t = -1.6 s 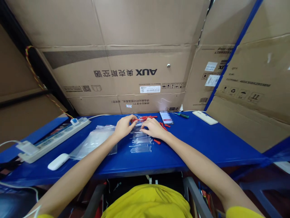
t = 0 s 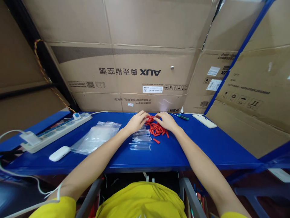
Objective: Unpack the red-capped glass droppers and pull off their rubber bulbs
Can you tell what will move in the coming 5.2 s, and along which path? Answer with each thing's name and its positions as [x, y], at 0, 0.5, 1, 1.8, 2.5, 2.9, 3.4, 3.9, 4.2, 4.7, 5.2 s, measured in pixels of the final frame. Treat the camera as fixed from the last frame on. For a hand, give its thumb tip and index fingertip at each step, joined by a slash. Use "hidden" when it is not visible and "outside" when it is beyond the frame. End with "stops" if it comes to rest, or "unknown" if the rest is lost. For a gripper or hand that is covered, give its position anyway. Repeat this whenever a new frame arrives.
glass dropper with red bulb: hidden hidden hidden [136, 116] [137, 119] [144, 120] [139, 122] hidden hidden hidden hidden
red rubber bulb: hidden hidden hidden [138, 115] [139, 117] [148, 119] [166, 114] hidden hidden hidden hidden
glass dropper with red bulb: hidden hidden hidden hidden hidden hidden hidden [141, 115] [141, 114] [145, 120] [145, 122]
left hand: [148, 119]/[150, 117] [146, 118]/[147, 117] [144, 120]/[143, 124] [139, 116]/[140, 115] [142, 118]/[141, 117] [148, 120]/[146, 122] [139, 119]/[141, 117] [140, 117]/[142, 116] [146, 117]/[144, 112] [147, 121]/[145, 123] [146, 122]/[144, 125]
right hand: [154, 118]/[155, 119] [150, 118]/[150, 119] [151, 123]/[149, 123] [148, 123]/[146, 124] [141, 132]/[144, 129] [148, 122]/[148, 119] [162, 117]/[163, 115] [161, 119]/[161, 121] [154, 118]/[153, 114] [151, 121]/[152, 122] [147, 124]/[150, 124]

